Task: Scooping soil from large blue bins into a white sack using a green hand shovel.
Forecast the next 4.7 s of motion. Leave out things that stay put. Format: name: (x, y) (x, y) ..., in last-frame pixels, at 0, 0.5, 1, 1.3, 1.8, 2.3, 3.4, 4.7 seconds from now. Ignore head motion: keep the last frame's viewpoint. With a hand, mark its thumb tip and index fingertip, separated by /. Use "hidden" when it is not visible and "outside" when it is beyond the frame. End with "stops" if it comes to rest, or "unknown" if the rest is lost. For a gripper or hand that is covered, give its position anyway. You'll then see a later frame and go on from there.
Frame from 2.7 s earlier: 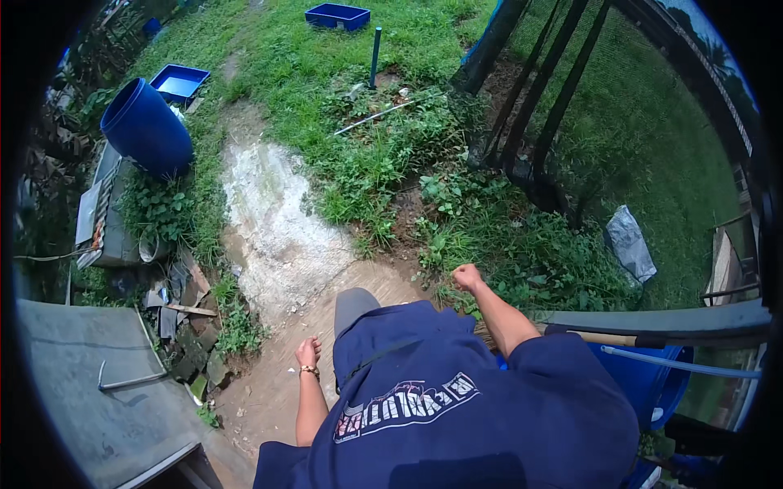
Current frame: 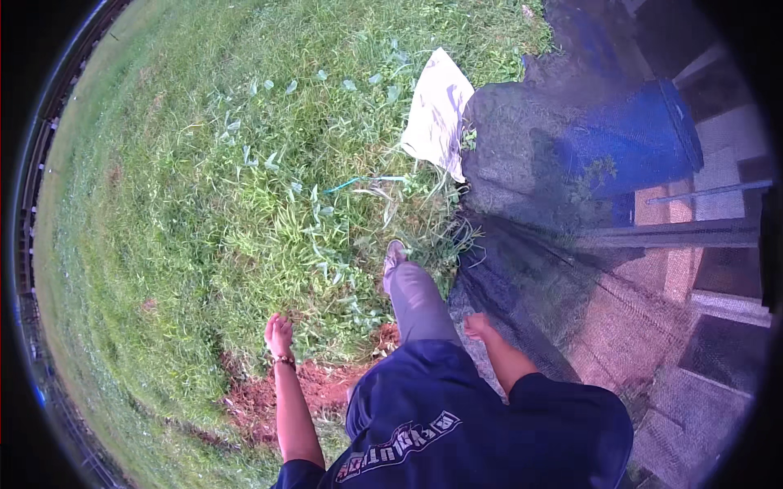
white woven sack: (438, 116) (438, 116) (413, 105) (403, 83) (349, 147) (361, 265) (296, 435) outside
left hand: (252, 348)/(254, 340) (301, 357)/(293, 344) (259, 231)/(262, 234) (360, 78)/(354, 61) (359, 45)/(387, 46) (399, 197)/(435, 266) (322, 478)/(327, 475) outside
right hand: (432, 332)/(433, 334) (398, 181)/(401, 174) (416, 94)/(415, 89) (400, 48)/(407, 43) (416, 153)/(426, 132) (322, 415)/(331, 431) (239, 456)/(242, 448) outside

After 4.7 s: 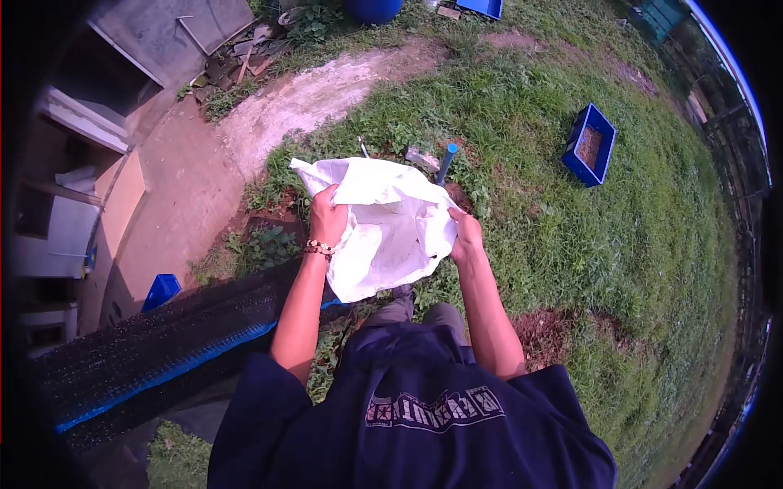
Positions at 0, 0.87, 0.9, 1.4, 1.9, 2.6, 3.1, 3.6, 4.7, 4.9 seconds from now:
white woven sack: (382, 226) (344, 138) (345, 130) (295, 74) (246, 48) (183, 63) (145, 98) (115, 133) (86, 226) (77, 239)
left hand: (344, 194)/(345, 188) (332, 126)/(330, 104) (329, 121)/(328, 105) (263, 90)/(257, 89) (215, 70)/(218, 67) (165, 73)/(161, 74) (127, 118)/(126, 121) (106, 145)/(105, 152) (83, 240)/(82, 250) (74, 247)/(71, 256)
right hand: (450, 209)/(441, 202) (359, 114)/(350, 120) (361, 110)/(350, 112) (319, 58)/(315, 62) (268, 25)/(264, 33) (174, 55)/(176, 59) (143, 86)/(141, 88) (112, 124)/(112, 129) (83, 219)/(85, 219) (75, 235)/(78, 238)

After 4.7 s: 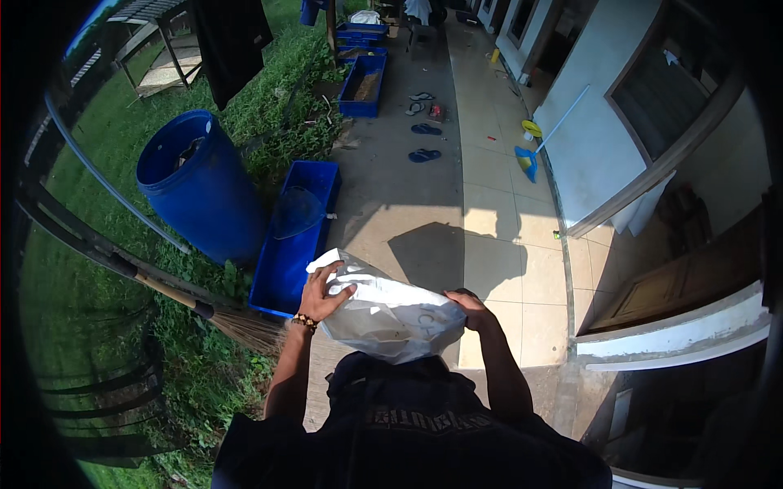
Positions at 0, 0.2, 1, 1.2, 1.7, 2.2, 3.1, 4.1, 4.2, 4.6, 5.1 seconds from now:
white woven sack: (389, 312) (399, 254) (384, 117) (376, 98) (391, 57) (392, 36) (385, 20) (386, 12) (386, 8) (375, 2) (374, 3)
left hand: (352, 290)/(342, 266) (375, 240)/(367, 209) (376, 119)/(380, 125) (342, 100)/(345, 106) (374, 60)/(369, 47) (380, 29)/(379, 30) (365, 26)/(366, 29) (376, 9)/(377, 13) (378, 7)/(378, 10) (361, 3)/(362, 5) (373, 6)/(361, 2)
right hand: (446, 289)/(437, 298) (442, 233)/(427, 242) (410, 99)/(410, 101) (405, 84)/(404, 91) (412, 53)/(410, 59) (408, 37)/(411, 38) (408, 16)/(403, 15) (393, 5)/(393, 10) (389, 4)/(389, 10) outside/(379, 1) (376, 2)/(377, 2)

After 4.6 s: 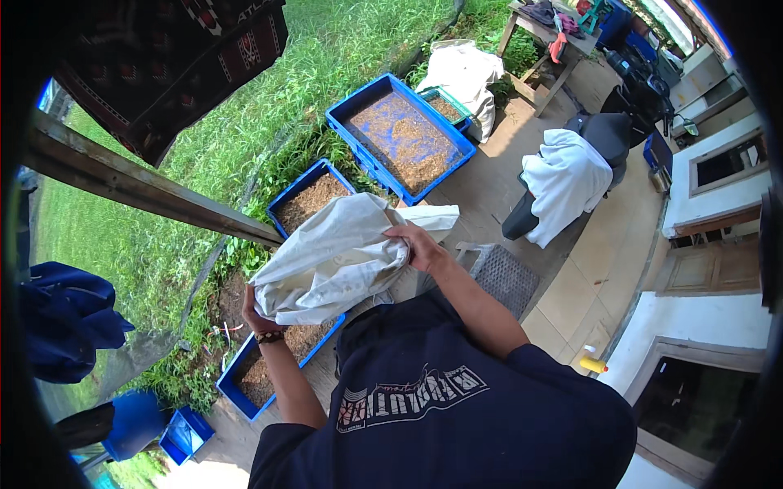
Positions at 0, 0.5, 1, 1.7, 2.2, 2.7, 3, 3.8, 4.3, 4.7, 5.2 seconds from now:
white woven sack: (336, 259) (386, 191) (377, 204) (353, 197) (361, 198) (374, 190) (375, 181) (375, 177) (368, 186) (355, 189) (355, 203)
left hand: (246, 286)/(262, 272) (354, 229)/(304, 200) (322, 231)/(322, 234) (314, 240)/(310, 251) (308, 211)/(297, 213) (332, 215)/(329, 206) (333, 220)/(314, 214) (347, 187)/(334, 188) (319, 193)/(327, 185) (306, 212)/(313, 205) (313, 199)/(326, 191)
right hand: (388, 228)/(378, 230) (396, 189)/(396, 194) (392, 153)/(387, 146) (387, 158)/(384, 161) (385, 178)/(387, 141) (399, 139)/(397, 155) (407, 123)/(404, 138) (392, 149)/(393, 147) (409, 168)/(398, 161) (385, 158)/(382, 137) (371, 185)/(367, 158)

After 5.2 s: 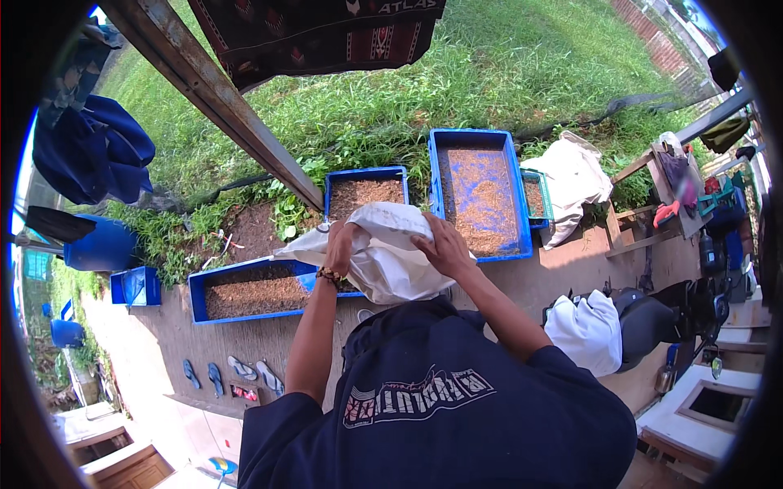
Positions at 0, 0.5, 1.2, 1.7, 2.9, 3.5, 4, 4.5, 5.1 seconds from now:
white woven sack: (385, 251) (407, 245) (387, 196) (382, 211) (393, 245) (332, 329) (313, 357) (316, 358) (344, 339)
grey plastic stool: hidden hidden hidden hidden hidden (423, 338) (420, 351) (419, 367) (413, 351)
left hand: (353, 223)/(370, 223) (362, 264)/(351, 235) (374, 221)/(361, 206) (329, 228)/(317, 213) (340, 240)/(329, 228) (310, 361)/(304, 366) (300, 385)/(299, 389) (302, 385)/(305, 389) (329, 366)/(331, 370)
right hand: (410, 246)/(426, 217) (430, 195)/(431, 210) (424, 182)/(438, 176) (435, 169)/(423, 180) (376, 283)/(374, 271) (467, 321)/(468, 333) (418, 374)/(420, 360) (408, 382)/(415, 358) (384, 377)/(391, 355)

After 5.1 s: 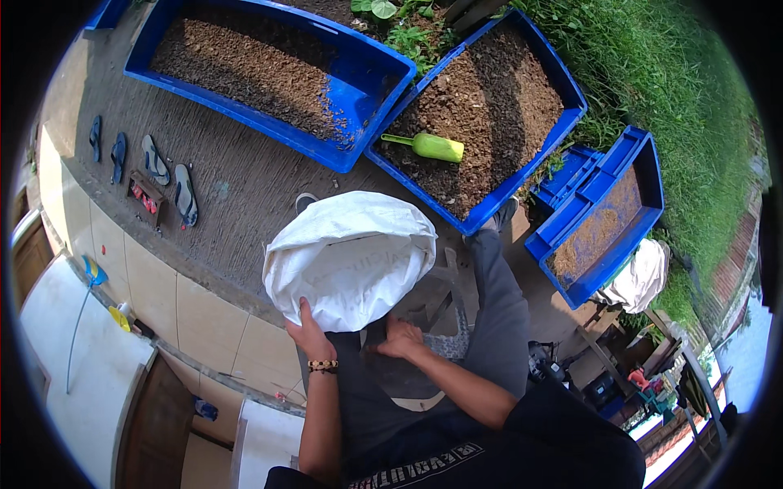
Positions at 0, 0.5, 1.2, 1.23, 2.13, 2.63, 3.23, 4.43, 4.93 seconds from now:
white woven sack: (349, 259) (320, 223) (328, 235) (327, 240) (310, 242) (350, 240) (370, 240) (389, 224) (386, 205)
green hand shovel: (432, 147) (432, 147) (438, 205) (438, 213) (399, 269) (470, 244) (514, 242) (516, 144) (518, 158)
grey plastic stool: (422, 328) (408, 313) (408, 313) (408, 313) (400, 316) stops
left hand: (301, 299)/(296, 294) (278, 273)/(276, 265) (263, 269)/(266, 257) (261, 272)/(263, 260) (256, 289)/(252, 277) (287, 301)/(283, 275) (318, 266)/(308, 249) (356, 235)/(331, 211) (365, 224)/(328, 203)
right hand: (371, 351)/(391, 312) (426, 169)/(429, 159) (435, 210)/(452, 190) (433, 215)/(449, 199) (394, 270)/(402, 266) (465, 244)/(464, 231) (497, 243)/(502, 231) (496, 161)/(520, 152) (520, 175)/(514, 177)

